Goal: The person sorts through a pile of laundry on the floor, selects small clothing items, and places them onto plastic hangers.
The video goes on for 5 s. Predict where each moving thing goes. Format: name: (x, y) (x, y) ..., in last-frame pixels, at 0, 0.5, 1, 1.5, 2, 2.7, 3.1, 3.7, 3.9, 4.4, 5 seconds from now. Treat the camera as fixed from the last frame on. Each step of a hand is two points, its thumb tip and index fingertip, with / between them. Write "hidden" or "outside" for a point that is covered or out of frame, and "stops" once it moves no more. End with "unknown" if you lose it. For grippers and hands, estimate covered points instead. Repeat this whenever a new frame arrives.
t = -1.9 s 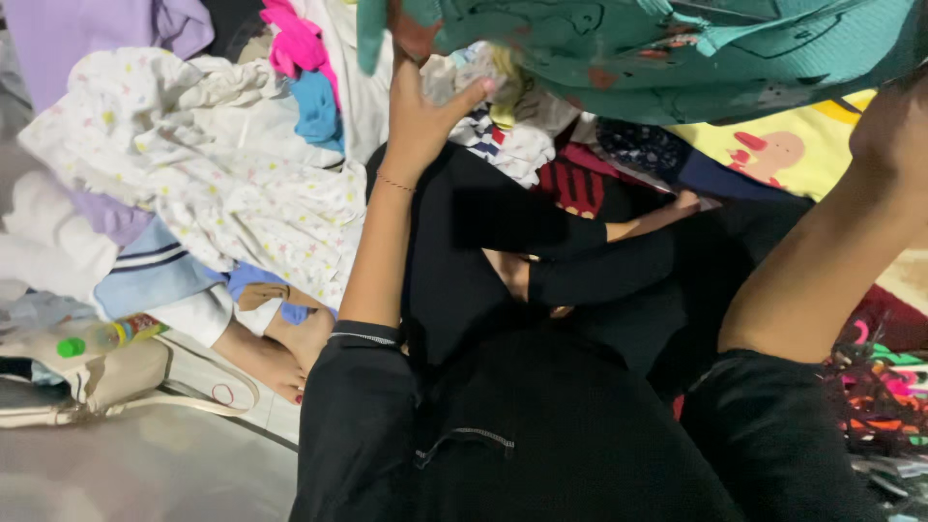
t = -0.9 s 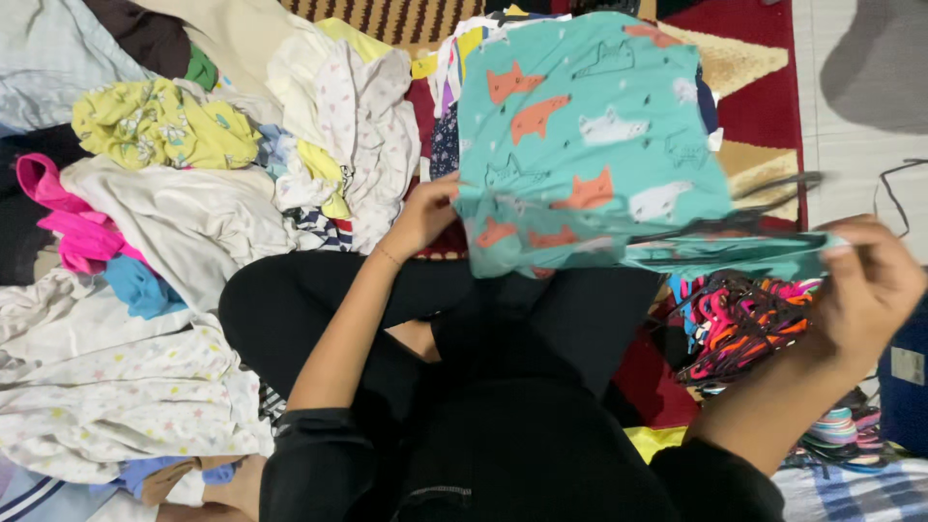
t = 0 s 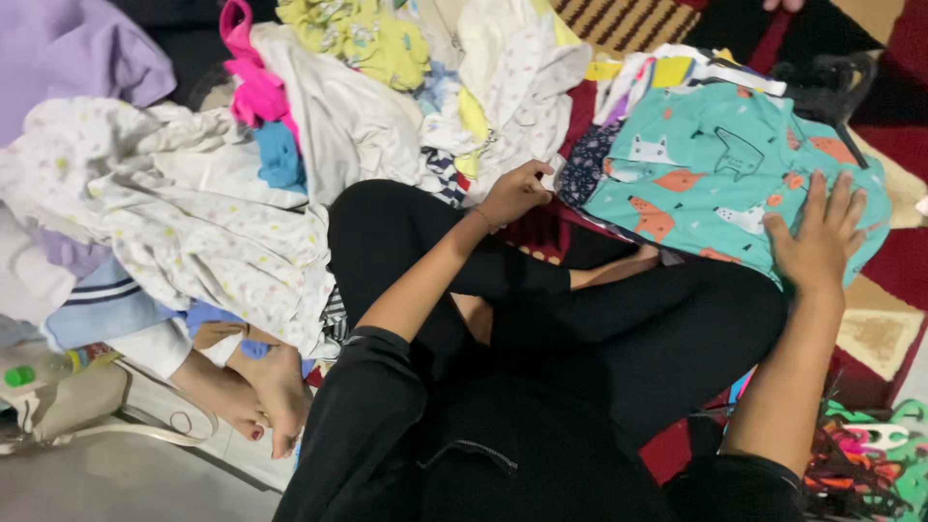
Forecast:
white baby shirt with blue collar: (500, 171) (500, 171) (460, 176) (465, 256) (479, 239) (364, 262) (384, 275) (404, 265) (397, 266) (420, 274) (408, 276)
left hand: (550, 197)/(552, 176) (446, 165)/(440, 109) (454, 174)/(448, 209) (393, 211)/(441, 183) (401, 248)/(398, 172) (425, 396)/(439, 347) (341, 272)/(315, 243) (311, 277)/(317, 281) (298, 288)/(303, 292) (390, 200)/(384, 198) (433, 175)/(424, 173)
right hand: (768, 217)/(820, 174) (643, 218)/(652, 177) (544, 247)/(534, 219) (509, 259)/(521, 261) (540, 234)/(546, 180) (482, 234)/(483, 221) (404, 286)/(408, 282) (495, 251)/(513, 252) (497, 254)/(516, 252) (504, 257)/(515, 242) (459, 269)/(456, 223)

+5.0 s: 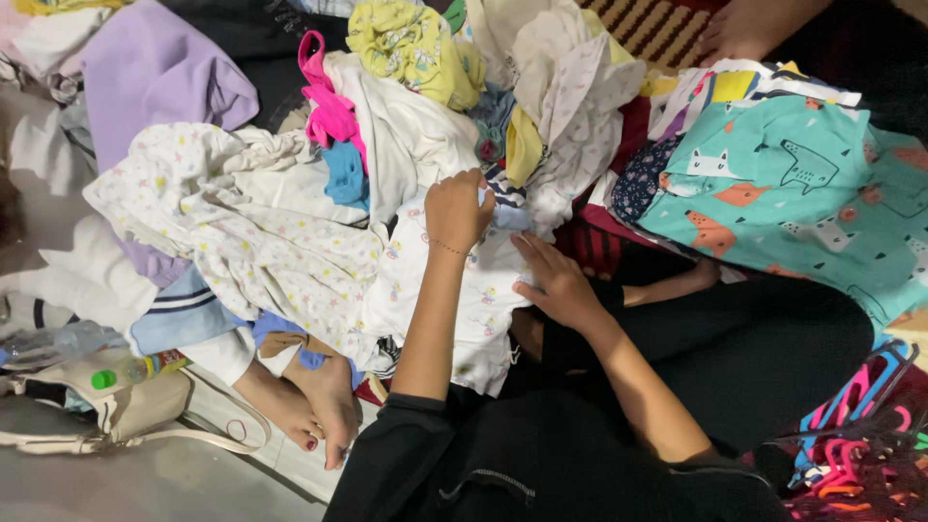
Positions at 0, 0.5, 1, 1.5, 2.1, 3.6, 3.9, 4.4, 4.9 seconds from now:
white baby shirt with blue collar: (464, 290) (465, 288) (469, 282) (464, 290) (466, 293) (475, 272) (492, 258) (553, 212) (547, 222)
left hand: (488, 193)/(480, 192) (494, 188)/(483, 186) (492, 186)/(484, 186) (491, 190)/(481, 189) (490, 188)/(482, 189) (437, 172)/(437, 150) (481, 201)/(500, 179) (535, 208)/(543, 198) (555, 234)/(561, 225)
right hand: (514, 284)/(512, 239) (517, 280)/(516, 235) (522, 284)/(519, 233) (515, 282)/(514, 235) (516, 281)/(516, 234) (567, 227)/(573, 217) (582, 204)/(591, 188) (614, 160)/(648, 128) (559, 224)/(553, 235)

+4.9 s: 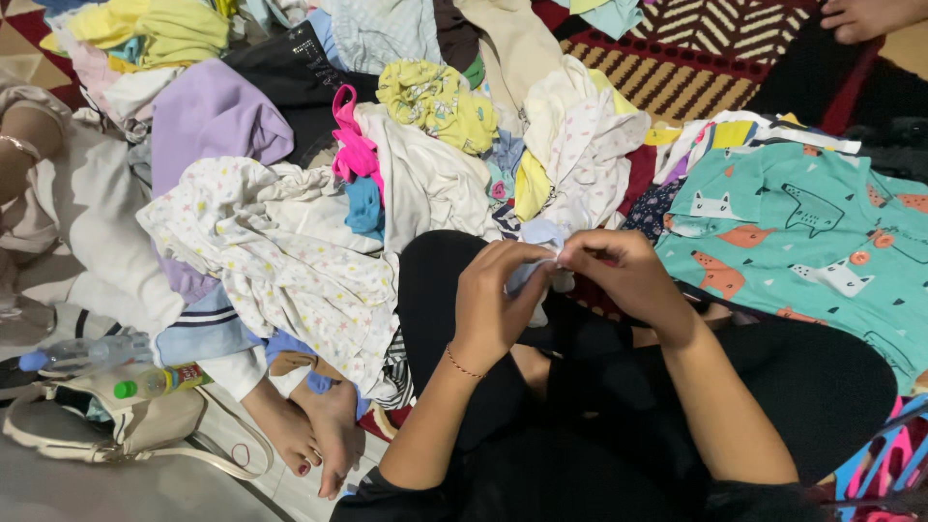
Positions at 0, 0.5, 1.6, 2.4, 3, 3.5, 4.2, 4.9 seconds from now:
white baby shirt with blue collar: (545, 254) (536, 259) (532, 257) (544, 262) (552, 265) (551, 270) (563, 226) (549, 218)
left hand: (552, 264)/(557, 256) (544, 260)/(545, 258) (517, 210)/(528, 209) (559, 234)/(555, 223) (555, 231)/(556, 230) (559, 238)/(554, 235) (543, 236)/(535, 219) (487, 220)/(490, 204)
right hand: (559, 257)/(553, 267) (554, 251)/(558, 257) (604, 212)/(600, 214) (560, 228)/(563, 226) (565, 228)/(566, 227) (560, 234)/(563, 232) (633, 192)/(621, 193) (631, 194)/(628, 198)

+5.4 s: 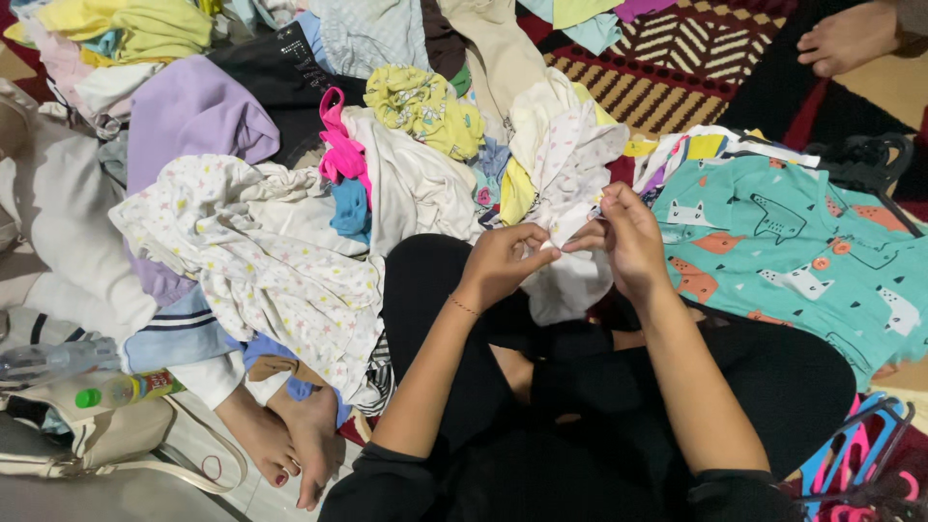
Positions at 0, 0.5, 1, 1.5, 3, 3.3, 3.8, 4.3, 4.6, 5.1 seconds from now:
white baby shirt with blue collar: (566, 268) (544, 274) (548, 261) (540, 238) (553, 255) (545, 265) (543, 253) (538, 240) (535, 263) (540, 253)
left hand: (554, 256)/(547, 245) (542, 232)/(544, 236) (551, 232)/(555, 237) (496, 233)/(501, 234) (556, 232)/(557, 227) (551, 242)/(558, 234) (549, 240)/(550, 235) (520, 223)/(526, 220) (551, 248)/(544, 239) (545, 249)/(541, 247)
right hand: (608, 201)/(599, 203) (551, 232)/(554, 227) (561, 230)/(561, 233) (616, 198)/(606, 197) (565, 225)/(560, 227) (557, 238)/(553, 239) (561, 238)/(558, 237) (601, 204)/(590, 204) (581, 219)/(594, 212) (559, 247)/(561, 242)

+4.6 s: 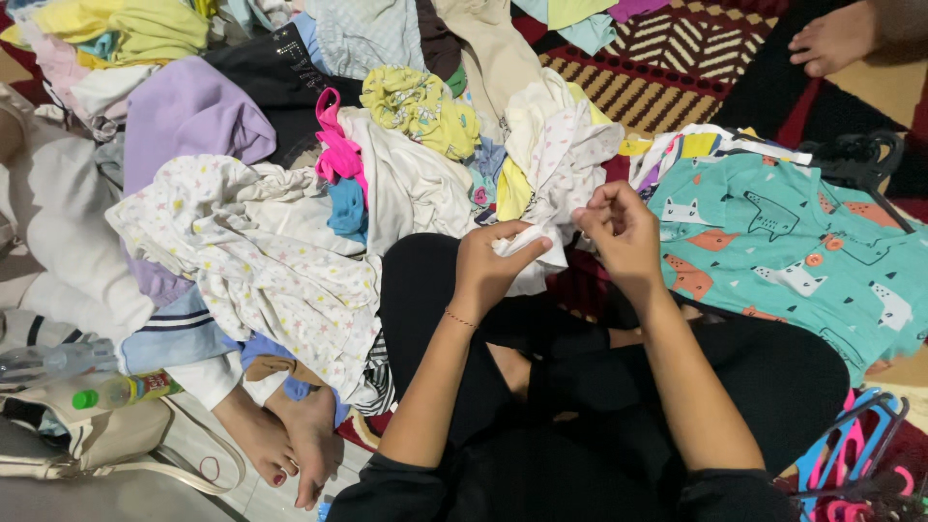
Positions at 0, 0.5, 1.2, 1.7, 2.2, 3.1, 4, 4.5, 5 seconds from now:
white baby shirt with blue collar: (534, 258) (539, 248) (533, 239) (785, 97) (739, 239) (739, 239) (739, 239) (717, 255) (699, 246)
black plastic hanger: hidden hidden hidden hidden hidden (823, 434) (747, 279) (750, 207) (748, 210)
left hand: (550, 242)/(543, 233) (544, 243)/(540, 241) (516, 204)/(515, 196) (546, 104)/(541, 106) (595, 267)/(604, 259) (579, 255)/(587, 247) (652, 292)/(665, 283) (636, 193)/(628, 169) (626, 170)/(616, 167)
right hand: (579, 214)/(593, 207) (558, 242)/(560, 236) (594, 211)/(590, 210) outside (883, 385)/(885, 385) (830, 473)/(835, 483) (776, 301)/(811, 319) (812, 197)/(807, 205) (802, 204)/(803, 210)

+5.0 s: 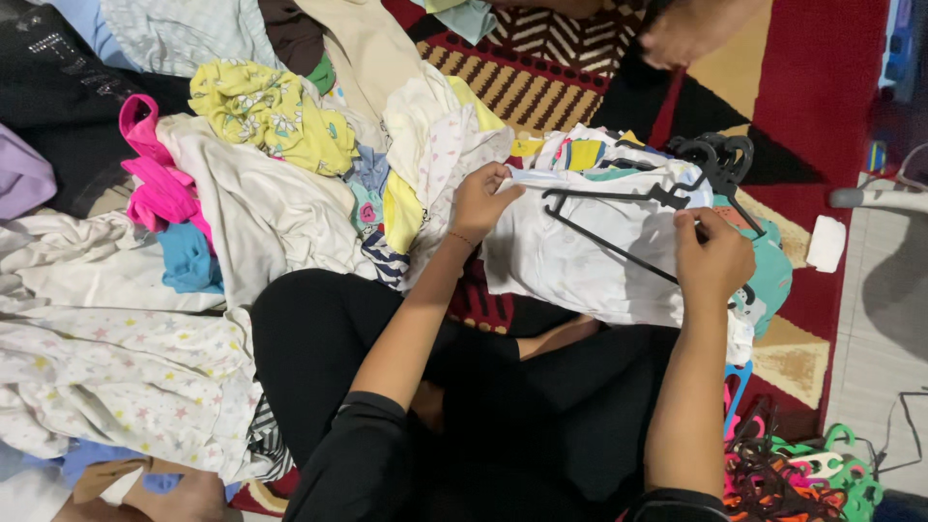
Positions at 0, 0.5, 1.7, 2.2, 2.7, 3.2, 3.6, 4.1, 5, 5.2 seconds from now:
white baby shirt with blue collar: (594, 254) (615, 253) (623, 251) (614, 253) (595, 244) (613, 239) (597, 253) (581, 277) (611, 234) (607, 233)
black plastic hanger: (635, 220) (630, 209) (626, 215) (618, 194) (596, 193) (623, 175) (613, 195) (606, 244) (693, 165) (690, 164)
left hand: (521, 186)/(510, 182) (601, 233)/(603, 229) (578, 193)/(581, 192) (559, 177)/(561, 177) (541, 177)/(541, 176) (564, 182)/(559, 178) (549, 200)/(553, 201) (553, 247)/(561, 246) (576, 219)/(568, 222) (545, 210)/(547, 209)
right hand: (681, 215)/(681, 220) (644, 203)/(645, 211) (719, 201)/(721, 196) (693, 200)/(694, 194) (670, 201)/(678, 198) (733, 205)/(739, 205) (721, 238)/(752, 218) (660, 302)/(653, 295) (665, 241)/(668, 250) (678, 240)/(677, 245)

